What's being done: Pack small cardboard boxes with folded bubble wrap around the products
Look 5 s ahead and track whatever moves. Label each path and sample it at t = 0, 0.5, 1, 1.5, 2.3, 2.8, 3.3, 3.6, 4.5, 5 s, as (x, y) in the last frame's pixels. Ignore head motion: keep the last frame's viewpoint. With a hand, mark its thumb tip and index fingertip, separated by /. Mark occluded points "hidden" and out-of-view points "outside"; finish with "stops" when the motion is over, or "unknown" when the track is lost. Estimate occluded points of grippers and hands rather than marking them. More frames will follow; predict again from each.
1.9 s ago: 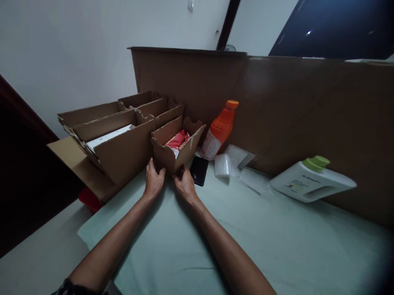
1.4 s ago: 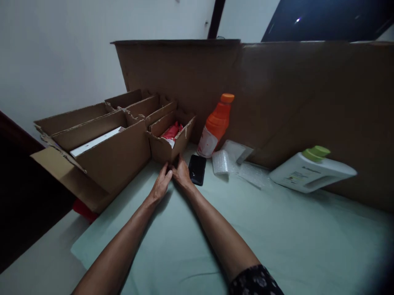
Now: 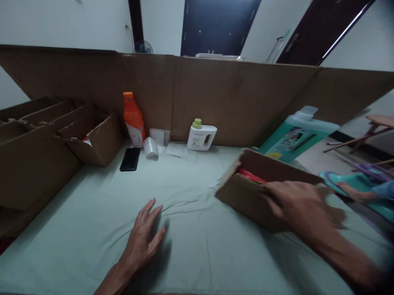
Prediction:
long cardboard box with red and pink packets: (268, 190) (203, 183) (211, 165) (210, 165) (210, 165) (207, 185) (199, 157) stops
clear bubble wrap sheet: (151, 148) (151, 148) (151, 148) (153, 147) (167, 240) (167, 240) (167, 240) (162, 239) (179, 223) (199, 218)
left hand: (160, 225)/(162, 207) (164, 217)/(159, 191) (180, 194)/(174, 171) (150, 148)/(148, 143) (162, 204)/(161, 187) (175, 214)/(171, 193) (167, 189)/(164, 172) (137, 238)/(134, 225) (151, 254)/(154, 235) (174, 236)/(177, 219)
right hand: (248, 191)/(249, 193) (235, 203)/(235, 195) (222, 188)/(224, 183) (222, 191)/(223, 186) (218, 190)/(221, 185) (221, 211)/(220, 204) (219, 190)/(219, 183) (192, 217)/(194, 211) (194, 195)/(192, 194) (223, 210)/(223, 208)

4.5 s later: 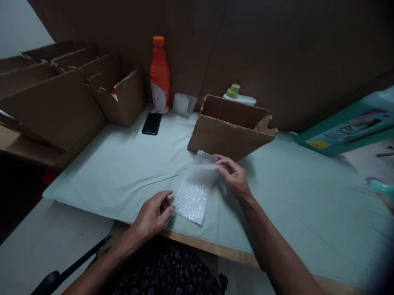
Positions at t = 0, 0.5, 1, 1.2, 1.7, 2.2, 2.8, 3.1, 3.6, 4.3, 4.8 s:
clear bubble wrap sheet: (197, 188) (217, 189) (200, 185) (196, 184) (191, 206) (197, 185) (193, 185) (198, 184) (198, 184) (194, 198) (192, 189)
left hand: (172, 206)/(174, 193) (192, 198)/(196, 185) (175, 169)/(182, 171) (171, 197)/(182, 201) (158, 217)/(170, 217) (174, 172)/(178, 168) (165, 174)/(166, 161) (168, 174)/(170, 159) (169, 178)/(170, 163) (183, 169)/(193, 157) (178, 205)/(185, 190)
right hand: (219, 167)/(216, 166) (247, 186)/(246, 186) (229, 186)/(227, 179) (233, 187)/(231, 175) (213, 192)/(210, 183) (216, 171)/(212, 167) (218, 187)/(216, 180) (231, 184)/(228, 175) (220, 181)/(221, 176) (198, 231)/(192, 216) (211, 222)/(210, 204)

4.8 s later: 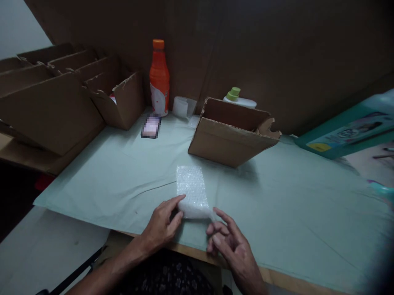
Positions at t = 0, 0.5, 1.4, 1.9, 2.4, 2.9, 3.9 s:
clear bubble wrap sheet: (193, 195) (189, 191) (191, 200) (213, 209) (334, 100) (231, 115) hidden
left hand: (179, 212)/(186, 196) (180, 212)/(185, 194) (179, 207)/(168, 186) (194, 213)/(193, 185) (208, 135)/(214, 136) (209, 135)/(215, 135) (217, 134)/(210, 122)
right hand: (215, 232)/(212, 211) (202, 211)/(192, 205) (199, 210)/(194, 202) (207, 217)/(202, 210) (309, 131)/(311, 126) (227, 136)/(227, 141) (248, 151)/(247, 148)

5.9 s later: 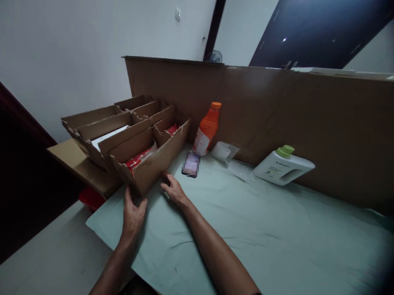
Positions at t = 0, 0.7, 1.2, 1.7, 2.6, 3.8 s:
clear bubble wrap sheet: (147, 154) (147, 154) (184, 145) (224, 135) (228, 155) hidden
left hand: (146, 199)/(135, 186) (178, 184)/(181, 184) stops
right hand: (161, 185)/(159, 173) (158, 146)/(154, 148) (137, 171)/(138, 169) (219, 126)/(222, 122) (192, 117)/(191, 118) (148, 120)/(145, 120)

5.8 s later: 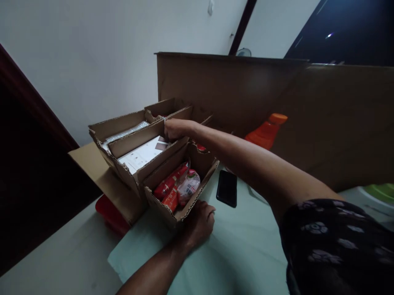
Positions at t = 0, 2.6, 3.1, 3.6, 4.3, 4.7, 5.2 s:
clear bubble wrap sheet: (302, 216) (302, 216) (302, 216) (302, 216) (368, 268) (336, 237) (344, 258)
rolled bubble wrap strip: hidden hidden hidden (211, 95) (277, 196) (283, 201) outside

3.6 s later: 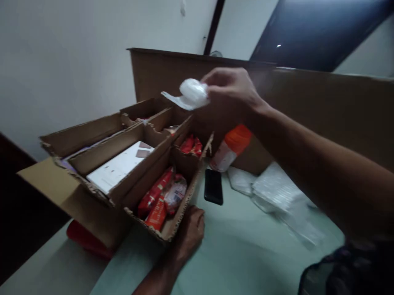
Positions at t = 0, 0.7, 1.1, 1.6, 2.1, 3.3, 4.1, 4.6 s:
long cardboard box with red and pink packets: (163, 199) (163, 199) (163, 199) (163, 199) (163, 199) (163, 199) (163, 202) outside
clear bubble wrap sheet: (302, 221) (333, 242) (305, 217) (313, 234) stops
rolled bubble wrap strip: (191, 93) (258, 189) (264, 193) (328, 290) stops
right hand: (206, 96)/(197, 92) (320, 224)/(309, 207) (287, 224)/(285, 207) (304, 243)/(300, 227) (319, 257)/(306, 244) (349, 274)/(329, 252) (195, 196)/(191, 185) outside

